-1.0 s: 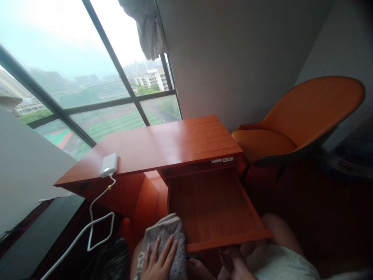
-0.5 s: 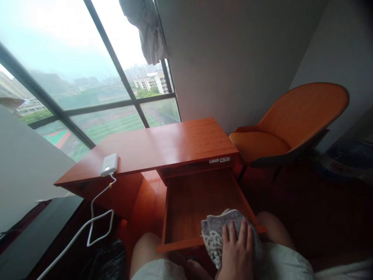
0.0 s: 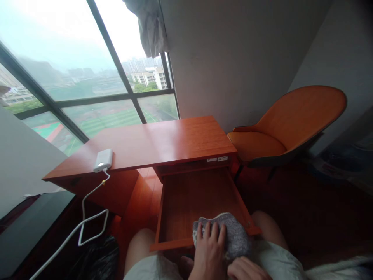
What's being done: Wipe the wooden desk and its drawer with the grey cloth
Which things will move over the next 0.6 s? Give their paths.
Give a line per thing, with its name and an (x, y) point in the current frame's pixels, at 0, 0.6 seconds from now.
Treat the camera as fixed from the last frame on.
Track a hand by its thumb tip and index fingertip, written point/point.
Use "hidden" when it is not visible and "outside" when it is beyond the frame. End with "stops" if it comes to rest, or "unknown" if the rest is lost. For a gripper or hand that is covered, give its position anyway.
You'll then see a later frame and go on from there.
grey patterned cloth: (221, 236) (199, 239)
left hand: (225, 251)/(225, 225) (166, 252)/(169, 229)

